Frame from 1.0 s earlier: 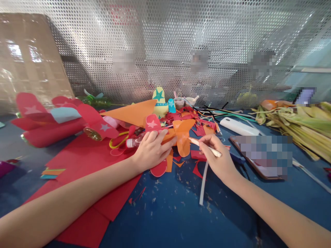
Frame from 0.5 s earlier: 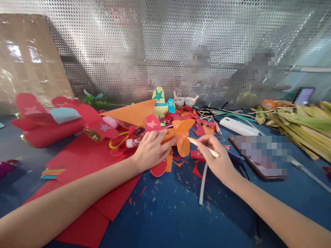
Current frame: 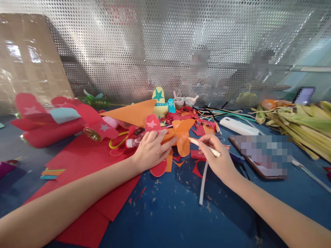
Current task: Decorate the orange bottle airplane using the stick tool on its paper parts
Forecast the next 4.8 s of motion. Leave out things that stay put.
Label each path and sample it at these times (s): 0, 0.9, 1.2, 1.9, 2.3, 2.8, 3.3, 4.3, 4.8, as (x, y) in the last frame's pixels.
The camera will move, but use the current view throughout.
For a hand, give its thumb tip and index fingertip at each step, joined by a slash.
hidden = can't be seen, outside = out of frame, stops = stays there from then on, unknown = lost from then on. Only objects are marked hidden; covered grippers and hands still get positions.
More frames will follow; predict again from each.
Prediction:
right hand: (198, 143)/(200, 146) (198, 143)/(199, 147) (197, 143)/(199, 147) (198, 144)/(199, 147) (198, 144)/(199, 147) (197, 145)/(197, 148) (193, 147)/(193, 148) stops

